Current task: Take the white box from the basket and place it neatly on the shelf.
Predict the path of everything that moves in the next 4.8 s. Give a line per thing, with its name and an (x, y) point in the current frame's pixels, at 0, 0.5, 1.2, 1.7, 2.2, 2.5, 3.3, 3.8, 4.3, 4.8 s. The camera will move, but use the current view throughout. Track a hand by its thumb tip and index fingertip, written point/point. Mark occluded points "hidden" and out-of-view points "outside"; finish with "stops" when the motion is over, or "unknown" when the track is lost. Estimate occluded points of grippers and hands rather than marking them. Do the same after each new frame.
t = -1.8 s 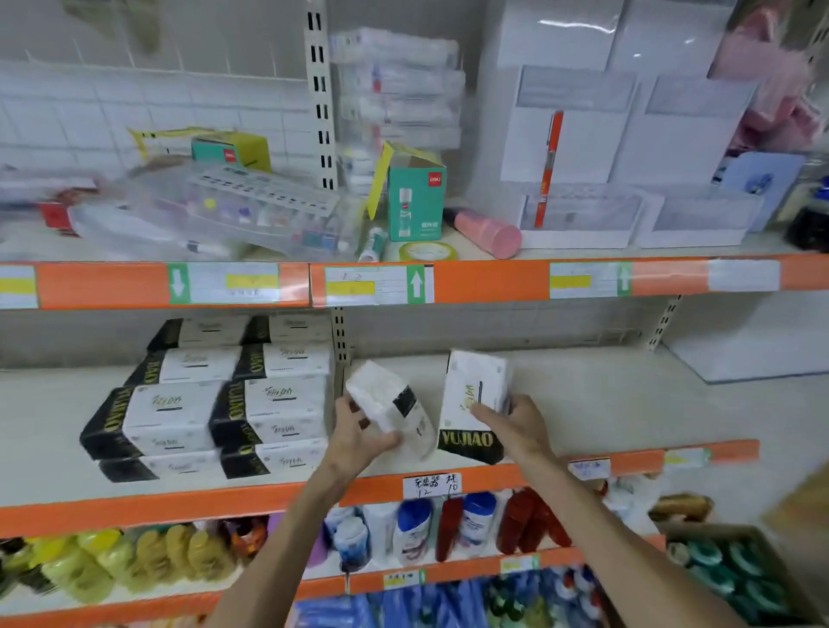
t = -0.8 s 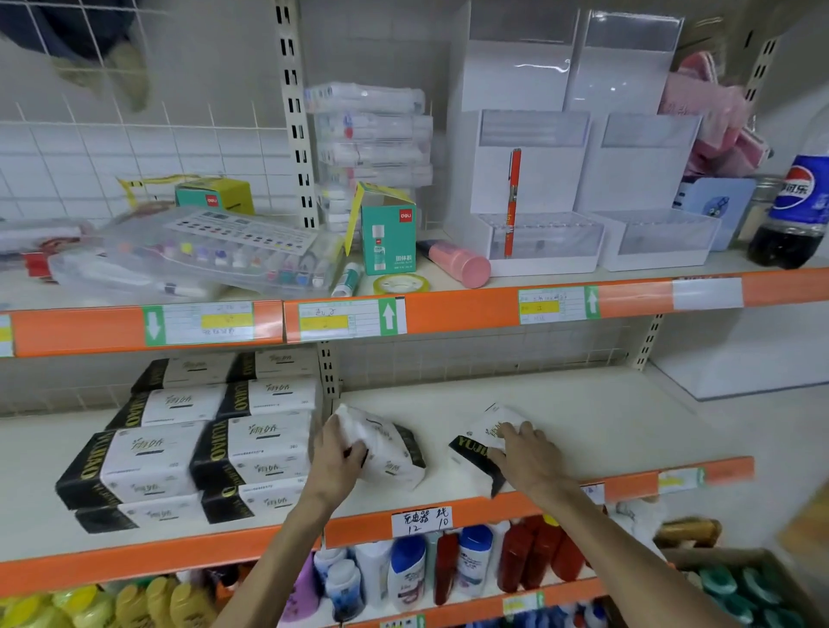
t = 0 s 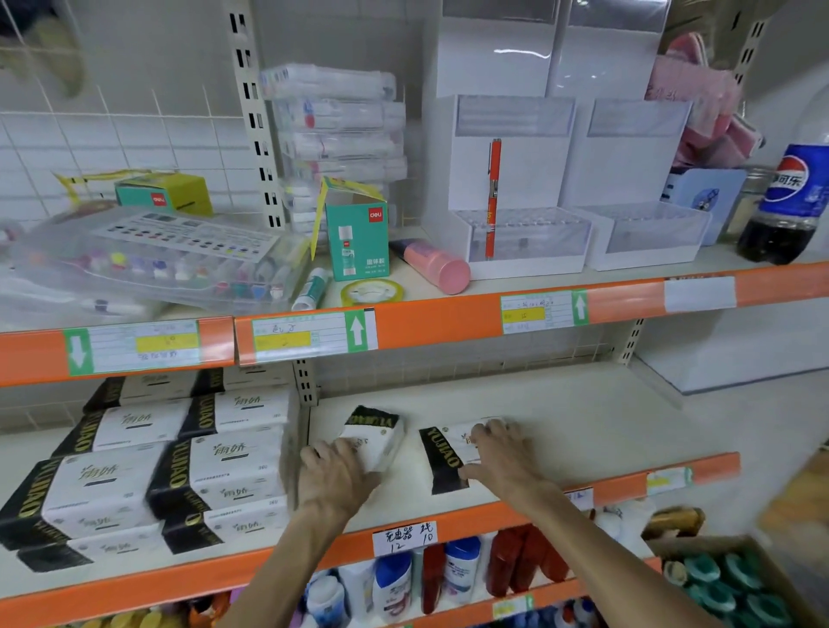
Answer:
white and black tissue pack: (369, 438) (372, 445) (366, 435) (360, 419) (360, 400) stops
white and black tissue pack: (460, 453) (463, 447) (445, 431) (436, 408) (429, 386) stops
left hand: (381, 470)/(338, 450) (355, 472)/(351, 426) (355, 446)/(343, 431) (348, 428)/(338, 421) (347, 415)/(341, 400) (343, 425)/(342, 396) (349, 441)/(341, 394) (336, 464)/(335, 433) outside outside
right hand: (458, 468)/(472, 434) (461, 457)/(469, 430) (460, 445)/(450, 417) (448, 444)/(435, 402) (443, 415)/(427, 384) (441, 417)/(430, 385) (441, 412)/(424, 379) (371, 459)/(362, 424) outside outside

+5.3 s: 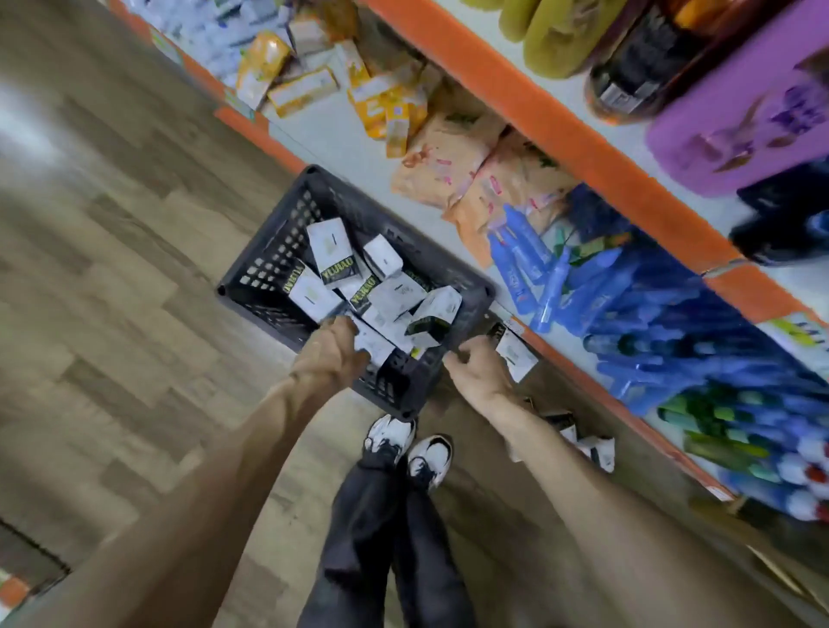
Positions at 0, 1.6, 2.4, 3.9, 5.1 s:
left hand: (362, 349)/(349, 336) (365, 306)/(354, 325) unknown
right hand: (444, 349)/(458, 355) (431, 327)/(456, 327) unknown

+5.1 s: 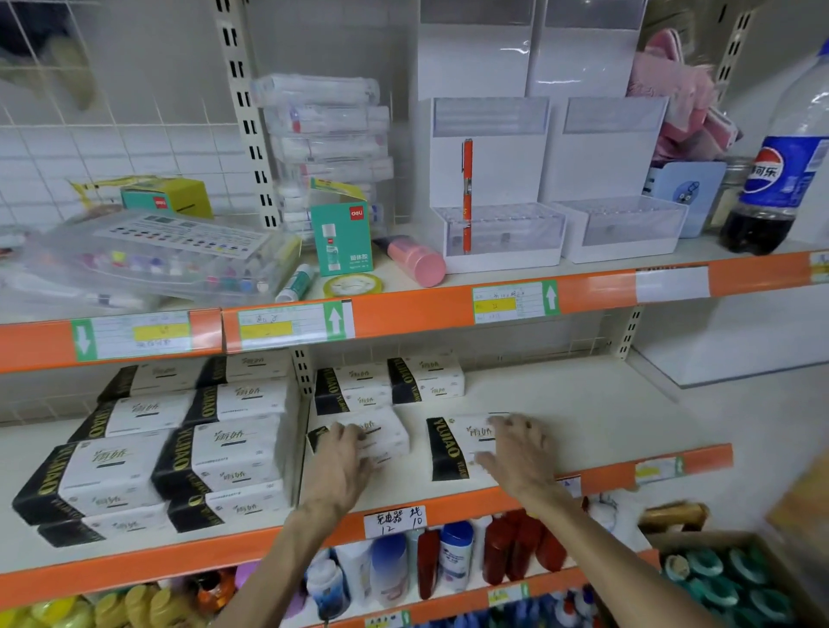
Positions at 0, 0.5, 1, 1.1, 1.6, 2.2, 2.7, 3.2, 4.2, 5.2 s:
white and black tissue pack: (361, 436) (364, 441) (364, 431) (364, 427) (359, 417) stops
white and black tissue pack: (469, 445) (449, 434) (441, 421) (439, 417) (433, 410) stops
left hand: (369, 456)/(360, 432) (330, 466)/(336, 433) (328, 455)/(335, 427) (327, 451)/(333, 423) (324, 440)/(331, 413) (335, 471)/(345, 443) (191, 623)/(212, 596) outside outside outside
right hand: (475, 448)/(490, 417) (469, 435)/(477, 414) (459, 421)/(468, 403) (457, 415)/(464, 398) (453, 405)/(460, 390) (418, 436)/(418, 408) (262, 573)/(250, 562) outside outside outside

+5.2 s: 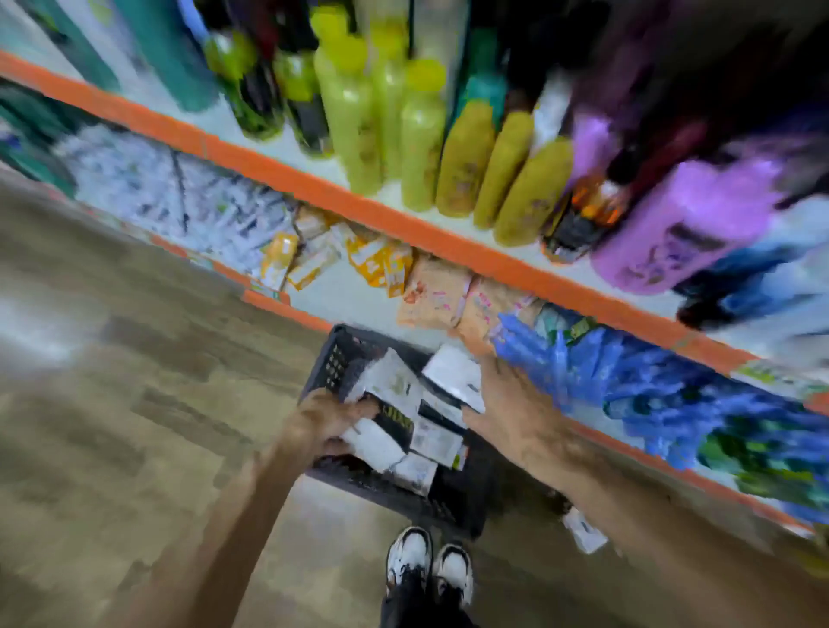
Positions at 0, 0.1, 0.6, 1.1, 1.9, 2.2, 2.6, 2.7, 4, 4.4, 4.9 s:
white and black tissue pack: (385, 404) (387, 386) hidden hidden hidden hidden hidden hidden hidden hidden hidden
white and black tissue pack: (453, 382) (483, 357) hidden hidden hidden hidden hidden hidden hidden hidden hidden
left hand: (376, 405)/(360, 415) (376, 378)/(359, 372) unknown
right hand: (460, 401)/(480, 361) (493, 379)/(515, 313) unknown

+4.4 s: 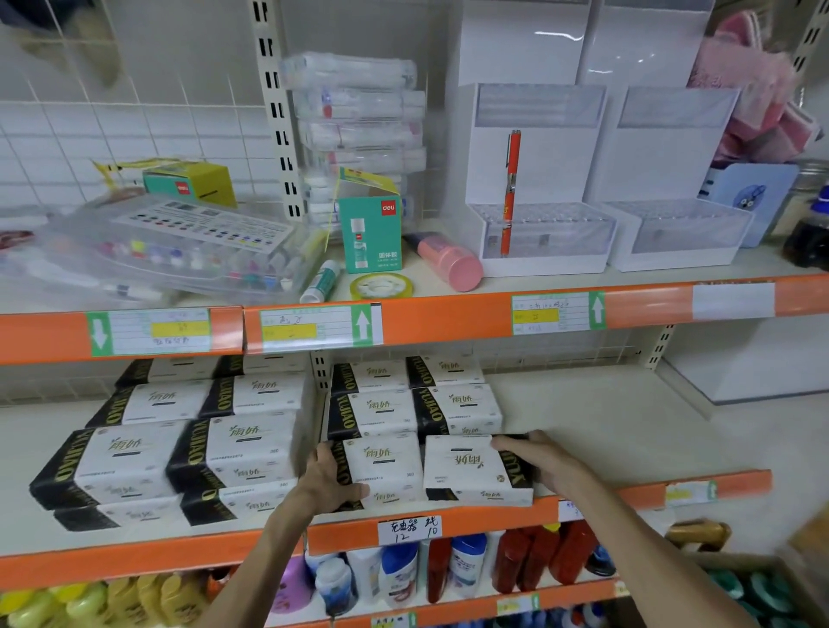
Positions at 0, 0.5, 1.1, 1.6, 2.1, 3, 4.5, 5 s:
white and black tissue pack: (477, 469) (532, 473) (475, 459) (469, 453) (470, 452) (451, 482) stops
left hand: (367, 486)/(330, 442) (368, 487)/(330, 441) (366, 492)/(325, 455) (368, 486)/(329, 448) (380, 498)/(332, 448) outside unknown
right hand: (488, 452)/(499, 453) (528, 481)/(534, 489) (484, 479)/(517, 441) (483, 472)/(505, 435) (482, 471)/(509, 431) (91, 554)/(94, 498) outside outside

